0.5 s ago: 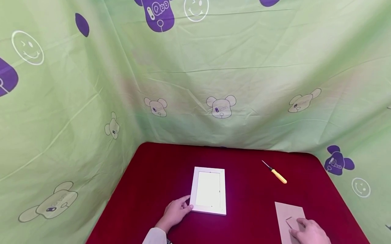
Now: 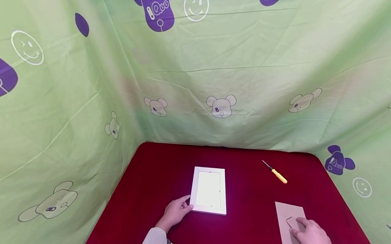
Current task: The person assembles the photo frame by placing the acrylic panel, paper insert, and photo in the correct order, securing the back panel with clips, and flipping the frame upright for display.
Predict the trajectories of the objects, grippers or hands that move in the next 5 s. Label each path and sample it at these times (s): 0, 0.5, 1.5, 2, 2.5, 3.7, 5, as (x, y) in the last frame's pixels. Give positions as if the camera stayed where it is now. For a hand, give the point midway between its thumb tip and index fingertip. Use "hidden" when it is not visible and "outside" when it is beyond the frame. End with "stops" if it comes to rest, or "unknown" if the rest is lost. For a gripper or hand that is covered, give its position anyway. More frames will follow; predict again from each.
brown back panel with stand: (293, 226) (292, 223) (280, 218) (271, 215) (265, 210) (247, 199) (231, 191)
right hand: (299, 229) (299, 226) (286, 220) (277, 214) (271, 209) (253, 198) (236, 191)

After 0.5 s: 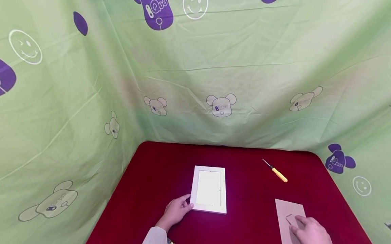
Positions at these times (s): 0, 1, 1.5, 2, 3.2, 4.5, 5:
brown back panel with stand: (292, 223) (281, 218) (271, 214) (265, 209) (248, 198) (232, 191) (228, 191)
right hand: (299, 225) (286, 219) (277, 213) (271, 209) (253, 197) (237, 190) (233, 189)

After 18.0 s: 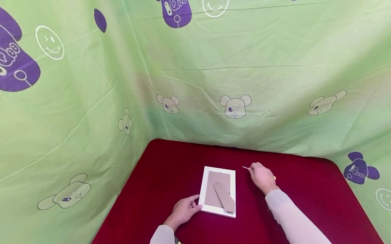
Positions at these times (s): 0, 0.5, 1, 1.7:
yellow-handled screwdriver: (259, 173) (252, 174) (245, 175) (238, 175)
right hand: (256, 171) (248, 173) (242, 174) (235, 174)

